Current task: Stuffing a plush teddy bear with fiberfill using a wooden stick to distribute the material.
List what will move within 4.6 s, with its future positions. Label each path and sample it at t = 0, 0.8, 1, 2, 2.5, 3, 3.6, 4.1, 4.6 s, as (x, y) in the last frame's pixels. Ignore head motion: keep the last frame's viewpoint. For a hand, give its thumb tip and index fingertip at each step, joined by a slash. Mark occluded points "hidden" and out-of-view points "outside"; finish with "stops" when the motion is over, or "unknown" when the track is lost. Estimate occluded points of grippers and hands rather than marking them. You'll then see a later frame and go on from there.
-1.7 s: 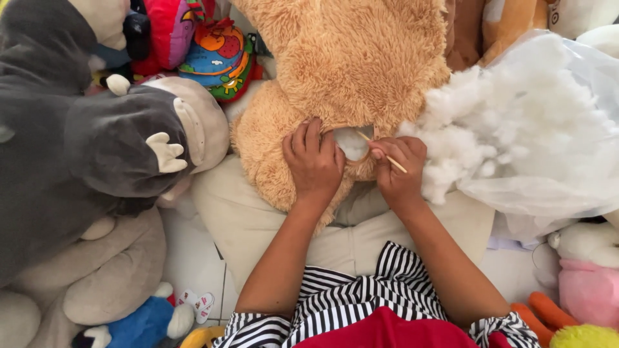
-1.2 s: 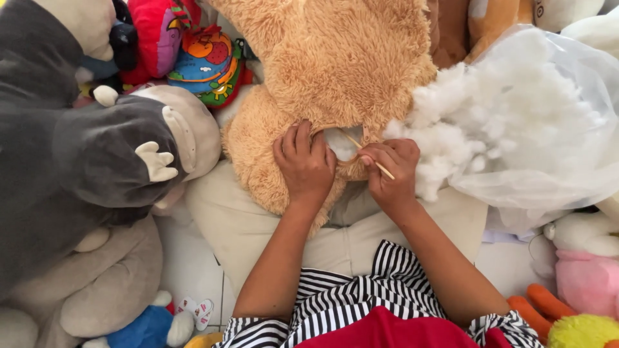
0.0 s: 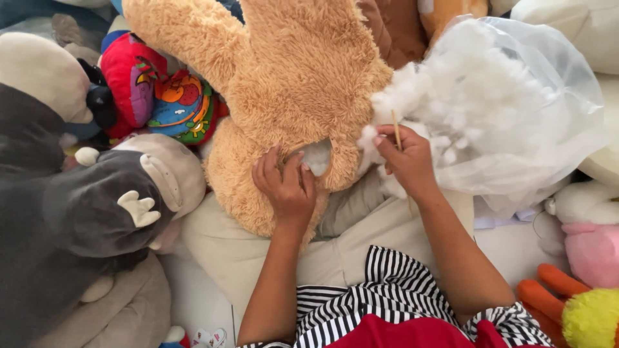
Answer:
thin wooden stick: (402, 162) (417, 167) (414, 168) (420, 124) (389, 151) (355, 182) (350, 156) (351, 161) (351, 166)
small white fiberfill tuft: (369, 138) (386, 137) (384, 140) (346, 149) (338, 167) (324, 177) (301, 163) hidden hidden
left hand: (304, 164)/(301, 155) (388, 142)/(386, 132) (391, 145)/(389, 137) (348, 154)/(345, 136) (343, 172)/(330, 150) (321, 179)/(317, 165) (288, 171)/(284, 166) (285, 170)/(286, 163) (288, 173)/(290, 166)
right hand: (379, 139)/(379, 132) (390, 149)/(394, 136) (385, 150)/(394, 141) (412, 121)/(414, 112) (362, 164)/(368, 146) (324, 175)/(324, 166) (331, 157)/(329, 145) (363, 144)/(343, 139) (343, 172)/(339, 165)

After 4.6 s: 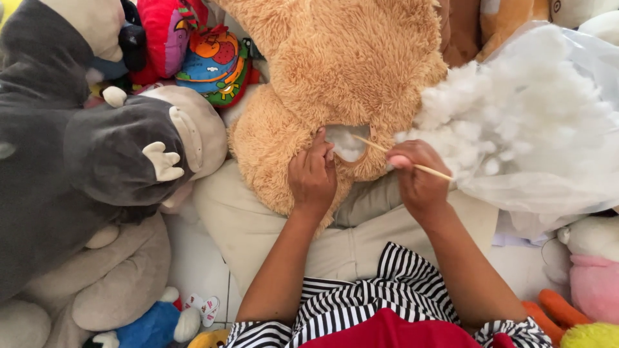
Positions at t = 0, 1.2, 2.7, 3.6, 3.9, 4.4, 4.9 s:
thin wooden stick: (402, 158) (405, 164) (364, 162) (393, 157) (379, 154) (415, 168) (388, 168)
left hand: (330, 153)/(332, 146) (333, 150)/(333, 147) (335, 153)/(333, 147) (336, 151)/(334, 148) (340, 150)/(336, 147) (351, 143)/(339, 128) (335, 142)/(336, 132)
right hand: (395, 162)/(387, 155) (405, 163)/(389, 162) (355, 158)/(350, 159) (385, 155)/(378, 156) (369, 149)/(361, 148) (421, 168)/(403, 167) (382, 164)/(374, 167)

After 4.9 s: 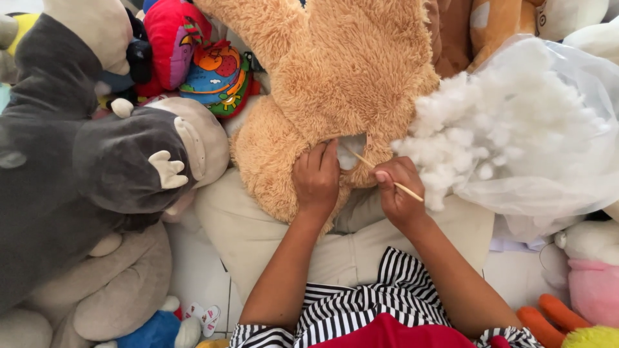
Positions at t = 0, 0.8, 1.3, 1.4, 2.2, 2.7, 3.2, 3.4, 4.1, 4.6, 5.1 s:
thin wooden stick: (385, 175) (390, 177) (381, 174) (372, 176) (372, 169) (359, 165) (375, 169) (374, 168) (389, 173) (391, 174) (391, 169)
right hand: (379, 171)/(372, 174) (385, 178)/(376, 177) (383, 176)/(372, 174) (368, 179)/(361, 178) (362, 166)/(360, 164) (352, 166)/(350, 164) (368, 166)/(369, 172) (365, 166)/(365, 171) (383, 171)/(376, 175) (385, 170)/(381, 178) (385, 164)/(380, 171)

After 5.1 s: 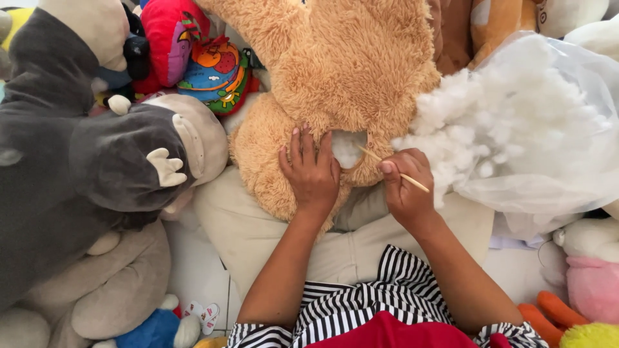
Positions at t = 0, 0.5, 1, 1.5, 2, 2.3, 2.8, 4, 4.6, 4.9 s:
thin wooden stick: (392, 167) (379, 165) (452, 188) (517, 208) (521, 199) (471, 193) (415, 172) (374, 173) (369, 170) (375, 169)
left hand: (331, 151)/(328, 133) (333, 152)/(329, 134) (366, 167)/(364, 156) (483, 188)/(484, 170) (476, 186)/(487, 164) (447, 193)/(447, 177) (348, 151)/(330, 148) (337, 153)/(338, 143) (336, 154)/(331, 141) (335, 154)/(329, 140)
right hand: (385, 162)/(381, 169) (366, 159)/(367, 161) (596, 160)/(548, 169) (482, 182)/(490, 171) (491, 176)/(491, 169) (436, 187)/(441, 188) (392, 166)/(390, 173) (366, 172)/(360, 168) (364, 168)/(360, 168) (372, 168)/(367, 170)

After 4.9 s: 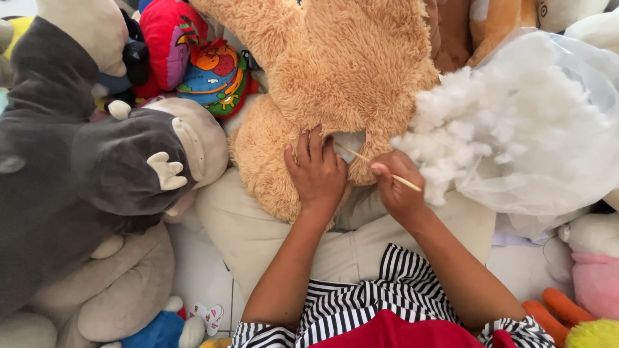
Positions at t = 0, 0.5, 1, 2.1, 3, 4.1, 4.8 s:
thin wooden stick: (377, 166) (363, 160) (365, 164) (369, 167) (379, 167) (365, 171) (378, 173)
right hand: (374, 165)/(369, 168) (356, 158)/(355, 157) (358, 165)/(356, 165) (362, 166)/(356, 166) (372, 166)/(368, 165) (356, 166)/(355, 171) (373, 166)/(370, 178)

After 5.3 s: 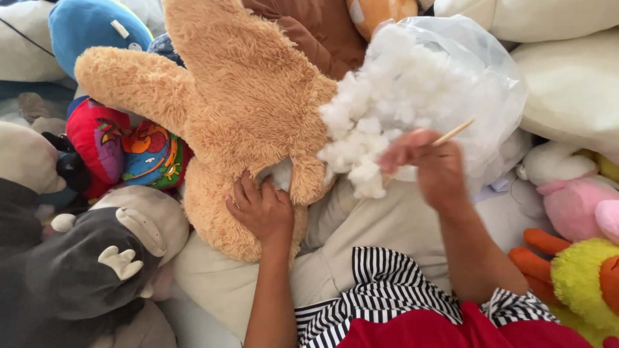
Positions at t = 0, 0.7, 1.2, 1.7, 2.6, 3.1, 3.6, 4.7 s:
thin wooden stick: (427, 150) (427, 155) (423, 158) (434, 181) (312, 183) (315, 187) (291, 195) (300, 198)
small white fiberfill tuft: hidden hidden hidden (403, 154) (274, 180) (275, 184) hidden hidden
left hand: (273, 187)/(269, 181) (369, 190)/(371, 179) (407, 168)/(408, 151) (399, 175)/(400, 157) (264, 192)/(257, 182) (256, 184)/(250, 180) (252, 182)/(253, 182) (257, 187)/(255, 185)
right hand: (420, 134)/(408, 149) (407, 150)/(412, 134) (412, 151)/(411, 141) (404, 153)/(406, 149) (283, 176)/(279, 166) (315, 174)/(301, 171) (278, 200)/(282, 197) (288, 194)/(293, 200)

